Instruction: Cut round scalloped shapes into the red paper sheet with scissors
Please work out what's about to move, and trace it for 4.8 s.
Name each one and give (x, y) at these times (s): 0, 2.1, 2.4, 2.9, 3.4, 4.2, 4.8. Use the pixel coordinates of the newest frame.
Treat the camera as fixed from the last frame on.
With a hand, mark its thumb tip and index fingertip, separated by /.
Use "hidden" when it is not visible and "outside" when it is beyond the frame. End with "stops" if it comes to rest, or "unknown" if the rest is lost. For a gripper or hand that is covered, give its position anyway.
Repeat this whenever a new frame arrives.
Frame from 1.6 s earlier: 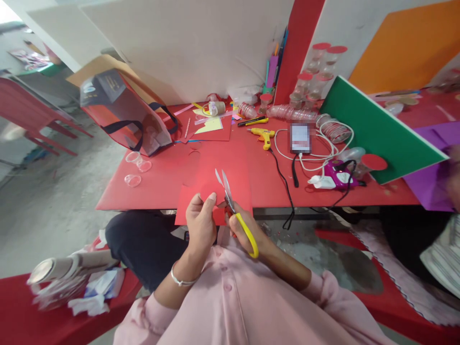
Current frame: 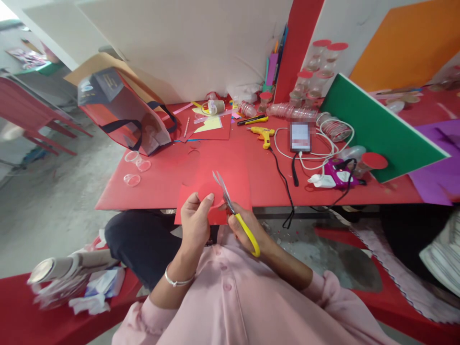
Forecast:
scissors with yellow and red handles: (234, 210) hidden (255, 187) (248, 199) (246, 213) stops
small red paper circle: (211, 195) (230, 194) (227, 195) (223, 197) (221, 200) stops
left hand: (214, 193)/(211, 197) (231, 198)/(228, 196) (226, 194)/(223, 199) (222, 194)/(214, 200) (219, 197)/(211, 204) stops

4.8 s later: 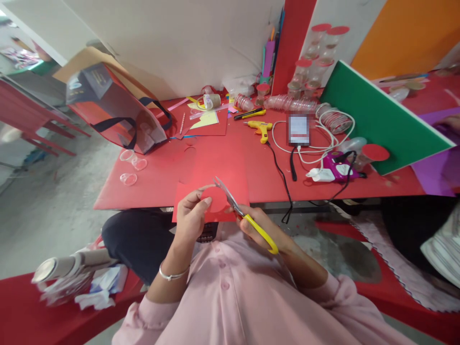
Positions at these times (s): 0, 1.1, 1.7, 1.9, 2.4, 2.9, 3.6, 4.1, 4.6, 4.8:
scissors with yellow and red handles: (241, 212) (243, 212) (270, 196) (279, 190) (256, 165) stops
small red paper circle: (214, 199) (218, 202) (207, 185) (207, 182) (172, 173) (169, 170) (169, 170) hidden hidden hidden
large red paper sheet: (213, 176) (213, 176) (213, 176) (213, 176) (213, 176) (213, 176) (178, 175) (132, 160) (43, 132) (61, 133)
left hand: (212, 197)/(207, 204) (216, 198)/(212, 201) (208, 186)/(202, 193) (207, 185)/(202, 194) (179, 167)/(174, 168) (198, 223)/(199, 233) (174, 215)/(168, 206) unknown
right hand: (239, 222)/(226, 217) (257, 211)/(242, 239) (254, 203)/(250, 193) (259, 193)/(260, 187) (256, 171)/(261, 159) unknown

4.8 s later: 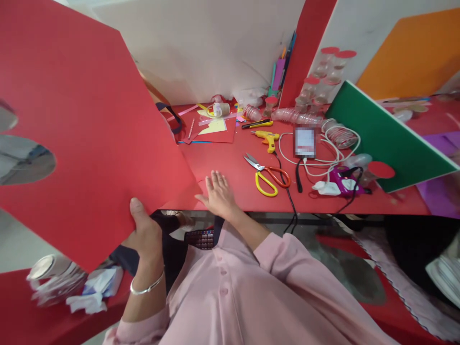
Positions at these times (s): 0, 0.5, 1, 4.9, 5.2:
scissors with yellow and red handles: (264, 173) (264, 173) (263, 172) (258, 189) (244, 197)
large red paper sheet: (93, 134) (89, 136) (187, 161) (180, 141) (168, 161)
left hand: (138, 201)/(123, 193) (141, 200)/(121, 195) (189, 192)/(177, 189) (197, 163)/(206, 175) (197, 163)/(208, 180)
right hand: (196, 196)/(208, 177) (215, 197)/(219, 182) (255, 189)/(250, 183) (250, 185)/(243, 177) (240, 198)/(228, 187)

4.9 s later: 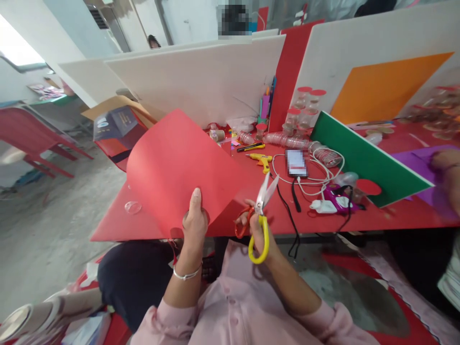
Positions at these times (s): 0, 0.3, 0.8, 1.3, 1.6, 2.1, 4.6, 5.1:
scissors with yellow and red handles: (258, 213) (246, 222) (244, 217) (242, 211) stops
large red paper sheet: (183, 172) (171, 192) (165, 207) (154, 216) (151, 222) (133, 224) stops
left hand: (198, 190)/(206, 201) (198, 191)/(209, 206) (197, 193)/(208, 205) (197, 198)/(208, 205) (195, 199)/(206, 207) (195, 202)/(204, 205) (191, 205)/(199, 207) (195, 203)/(201, 207)
right hand: (251, 211)/(243, 201) (242, 225)/(229, 212) unknown

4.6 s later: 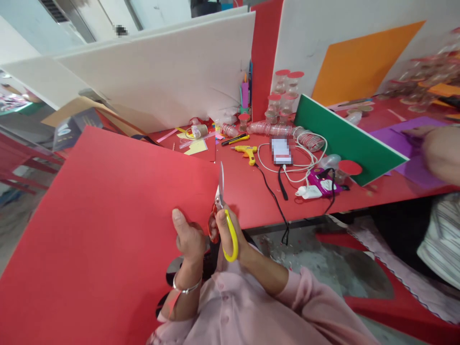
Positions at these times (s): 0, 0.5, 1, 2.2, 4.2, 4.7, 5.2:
large red paper sheet: (104, 238) (105, 236) (111, 234) (123, 226) (128, 198) (131, 196) (138, 191)
left hand: (169, 209)/(181, 209) (174, 207)/(183, 209) (173, 206)/(183, 207) (170, 207)/(181, 215) (166, 203)/(173, 215) (164, 202)/(169, 213) (166, 201)/(169, 214)
right hand: (219, 210)/(210, 217) (219, 210)/(212, 219) (219, 211)/(211, 219) (219, 211)/(212, 220) (222, 213)/(206, 208) stops

